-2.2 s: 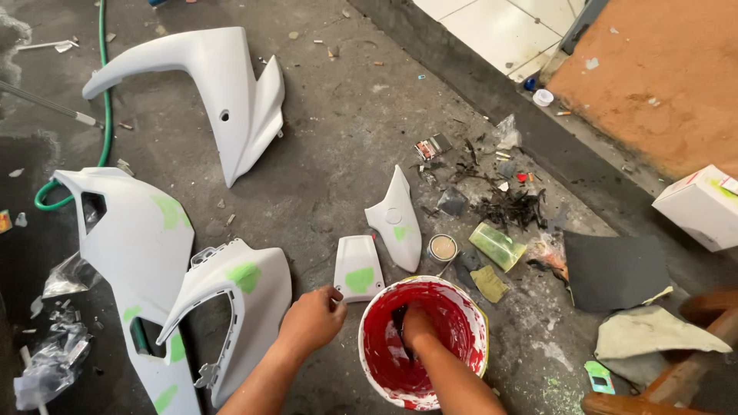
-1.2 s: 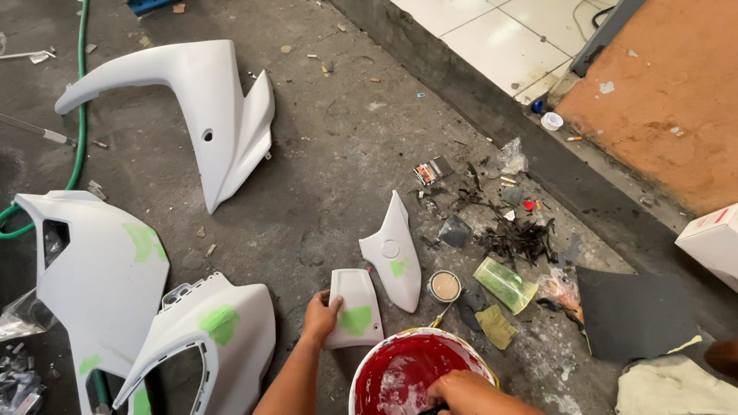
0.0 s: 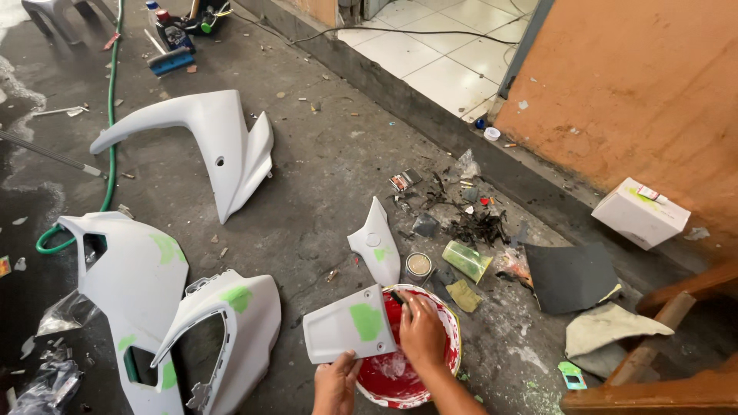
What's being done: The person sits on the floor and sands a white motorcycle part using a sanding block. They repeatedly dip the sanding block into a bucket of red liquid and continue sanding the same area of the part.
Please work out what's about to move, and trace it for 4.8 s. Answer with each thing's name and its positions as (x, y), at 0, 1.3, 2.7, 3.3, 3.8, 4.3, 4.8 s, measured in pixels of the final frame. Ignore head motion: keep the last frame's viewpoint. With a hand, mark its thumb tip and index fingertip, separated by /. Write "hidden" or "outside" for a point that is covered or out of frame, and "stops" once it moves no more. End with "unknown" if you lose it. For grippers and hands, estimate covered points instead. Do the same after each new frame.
small white trapezoid panel with green patch: (349, 326) (341, 348) (347, 350) (342, 346) stops
small yellow and black sanding block: (399, 300) (405, 318) (367, 366) (361, 364) (362, 366) (371, 343) (362, 363)
left hand: (353, 352)/(342, 354) (329, 340)/(326, 348) (341, 340)/(340, 352) (336, 336)/(334, 346) stops
right hand: (408, 314)/(403, 301) (408, 323)/(407, 314) (369, 389)/(364, 367) (358, 394)/(356, 361) (360, 387)/(362, 359) (367, 373)/(370, 348) (361, 387)/(363, 363)

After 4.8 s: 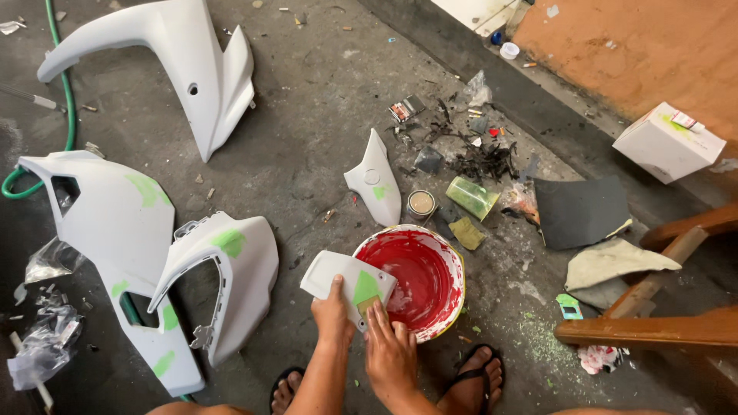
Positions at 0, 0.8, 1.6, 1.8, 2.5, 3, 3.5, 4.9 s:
small yellow and black sanding block: (370, 308) (375, 300) (372, 302) (376, 286) (377, 279) (367, 308) (382, 277) (380, 290)
right hand: (370, 331)/(371, 307) (372, 319)/(373, 297) (372, 320)/(374, 298) (371, 316)/(373, 294) (373, 312)/(375, 290) (370, 330)/(372, 307) (375, 309)/(378, 290) (374, 315)/(380, 294)

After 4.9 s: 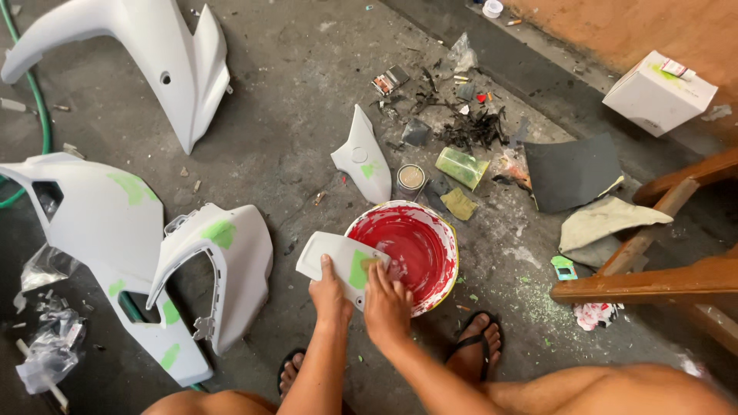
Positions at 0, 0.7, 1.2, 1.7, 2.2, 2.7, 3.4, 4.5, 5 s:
small yellow and black sanding block: (371, 266) (363, 269) (361, 268) (360, 269) (361, 262) (355, 269) (353, 274) (358, 270) (364, 257)
right hand: (368, 291)/(372, 270) (363, 287)/(367, 266) (360, 290)/(360, 268) (363, 282)/(364, 263) (360, 285)/(356, 263) (358, 283)/(357, 262) (358, 289)/(355, 268) (361, 286)/(355, 266) (363, 279)/(362, 259)

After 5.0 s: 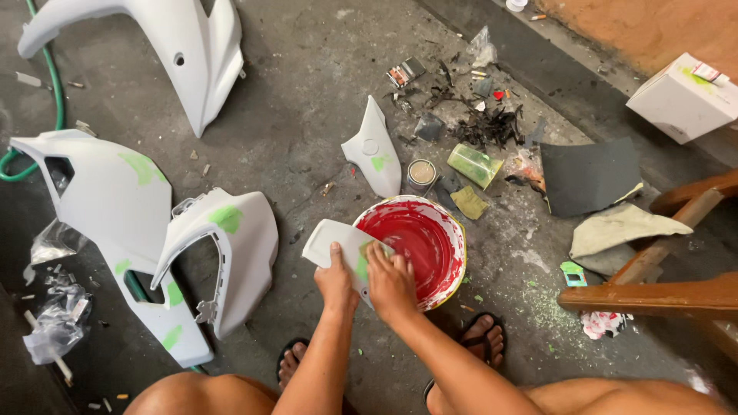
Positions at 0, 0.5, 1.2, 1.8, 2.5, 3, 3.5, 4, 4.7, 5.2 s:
small white trapezoid panel with green patch: (347, 252) (349, 250) (348, 251) (355, 256) (351, 255) (347, 255) (343, 252) (342, 261) (371, 298) (371, 287)
small yellow and black sanding block: (370, 250) (365, 260) (370, 253) (423, 241) (396, 237) (414, 254) (396, 239) (365, 247) (366, 259) (403, 247)
left hand: (335, 244)/(340, 256) (337, 243)/(342, 254) (338, 242)/(343, 253) (335, 245)/(342, 257) (343, 248)/(346, 261) (341, 249)/(348, 266) (338, 263)/(339, 266) (342, 285)/(338, 284) (381, 315)/(336, 300) (368, 303)/(362, 304)
right hand: (369, 272)/(368, 252) (366, 279)/(361, 258) (366, 276)/(364, 254) (427, 241)/(419, 239) (407, 242)/(404, 236) (416, 263)/(412, 249) (400, 250)/(394, 239) (375, 258)/(365, 243) (385, 276)/(370, 264) (405, 254)/(402, 246)

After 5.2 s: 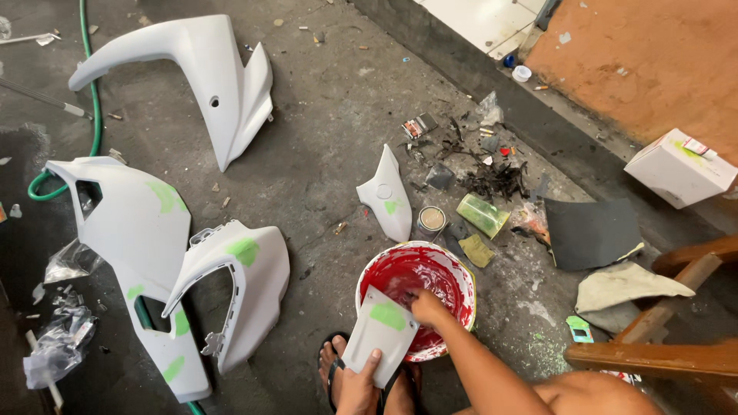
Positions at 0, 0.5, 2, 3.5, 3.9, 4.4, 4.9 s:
small yellow and black sanding block: (412, 294) (382, 327) (371, 323) (372, 329) (385, 313) (374, 326) (375, 328)
left hand: (376, 351)/(370, 351) (384, 358)/(381, 363) (378, 359)/(358, 352) (384, 362)/(384, 363) (381, 362)/(381, 361) (382, 366)/(363, 359) (382, 363)/(381, 365)
right hand: (413, 301)/(410, 292) (393, 354)/(383, 334) (385, 347)/(376, 326) (390, 352)/(378, 332) (391, 338)/(380, 320) (391, 347)/(379, 329) (389, 346)/(378, 327)

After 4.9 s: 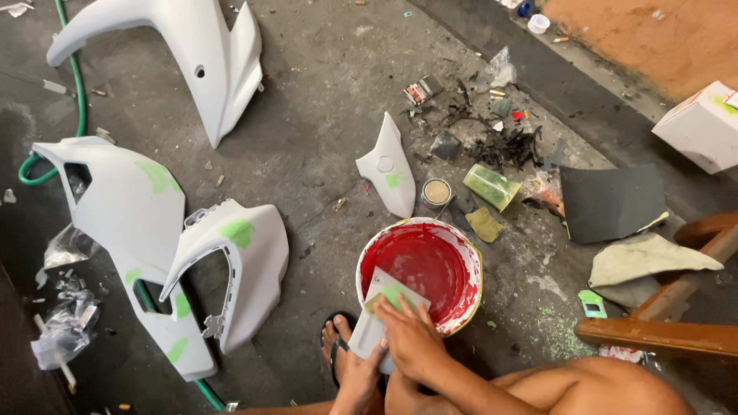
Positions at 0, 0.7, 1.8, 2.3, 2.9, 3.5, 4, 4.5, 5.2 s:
small yellow and black sanding block: (376, 304) (377, 297) (380, 298) (380, 301) (378, 297) (386, 290) (380, 295) (374, 304) (389, 289)
left hand: (384, 338)/(384, 339) (383, 335)/(363, 327) (386, 332)/(382, 327) (386, 337)/(382, 335) stops

